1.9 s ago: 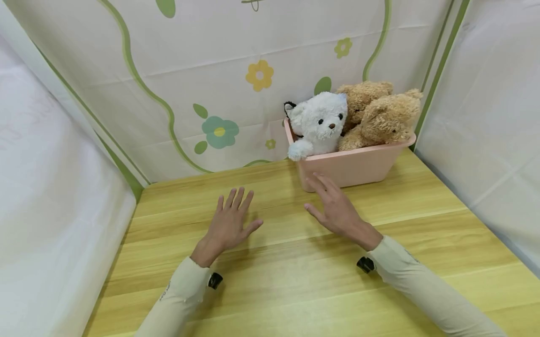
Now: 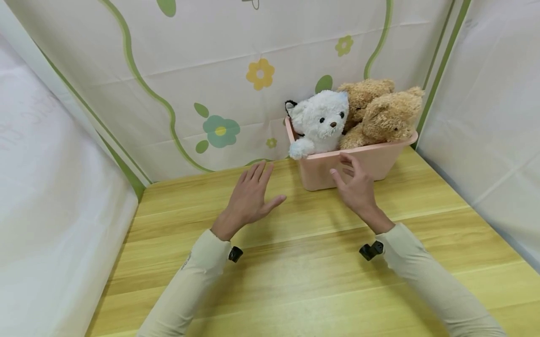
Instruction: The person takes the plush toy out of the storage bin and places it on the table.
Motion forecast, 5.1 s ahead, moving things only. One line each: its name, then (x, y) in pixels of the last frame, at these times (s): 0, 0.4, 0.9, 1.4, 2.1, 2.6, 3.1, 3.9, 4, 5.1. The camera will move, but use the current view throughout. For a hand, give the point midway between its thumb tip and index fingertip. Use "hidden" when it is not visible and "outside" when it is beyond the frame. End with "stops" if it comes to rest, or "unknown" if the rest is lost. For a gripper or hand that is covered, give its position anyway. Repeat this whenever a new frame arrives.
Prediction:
left hand: (279, 180) (283, 175) (288, 165) (296, 155) (302, 141) (306, 134) (311, 127) (313, 117) (312, 116) (323, 105)
right hand: (337, 161) (345, 157) (355, 152) (359, 153) (359, 150) (355, 150) stops

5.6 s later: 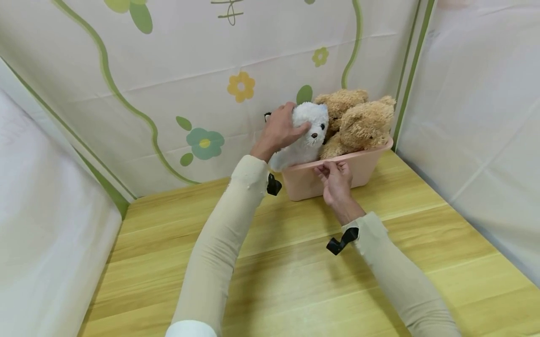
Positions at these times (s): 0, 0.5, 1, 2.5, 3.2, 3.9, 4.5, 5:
white teddy bear: (304, 139) (303, 139) (303, 140) (305, 140) (305, 139) (304, 138) (304, 132) (300, 122)
left hand: (304, 114) (304, 115) (306, 115) (310, 118) (309, 118) (311, 116) (307, 106) (301, 93)

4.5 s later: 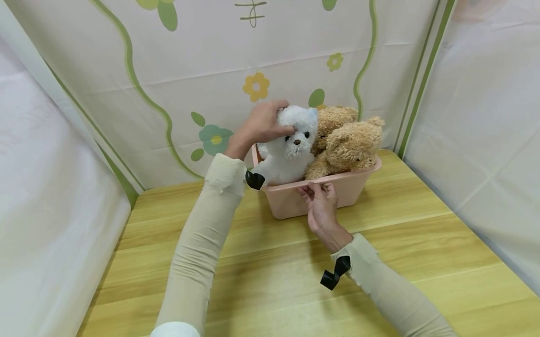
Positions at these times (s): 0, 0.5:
left hand: (293, 122) (286, 109)

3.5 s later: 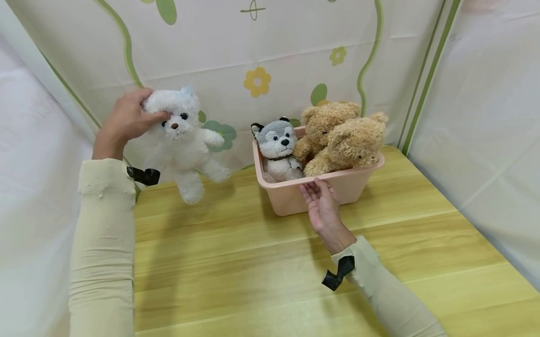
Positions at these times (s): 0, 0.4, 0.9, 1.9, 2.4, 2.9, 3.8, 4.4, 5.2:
white teddy bear: (182, 142) (178, 150) (175, 158) (176, 162) (177, 164) (180, 164) (181, 166) stops
left hand: (164, 105) (163, 114) (163, 124) (162, 130) (161, 132) (162, 134) (161, 140) (159, 139) (160, 144)

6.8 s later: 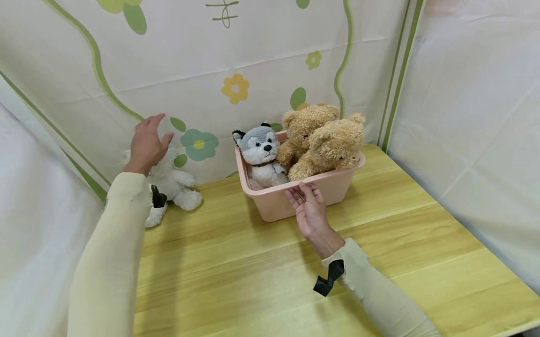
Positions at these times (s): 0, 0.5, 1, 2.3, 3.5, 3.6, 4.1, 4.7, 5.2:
left hand: (164, 122) (200, 113) (221, 112) (255, 128) (264, 138) (265, 139) (266, 141) (264, 142) (262, 133)

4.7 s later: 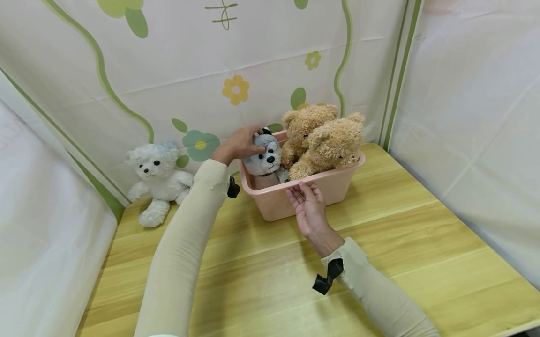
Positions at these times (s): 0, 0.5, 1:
gray and white husky plush: (264, 162) (264, 157) (262, 149)
left hand: (264, 142) (262, 133) (258, 123)

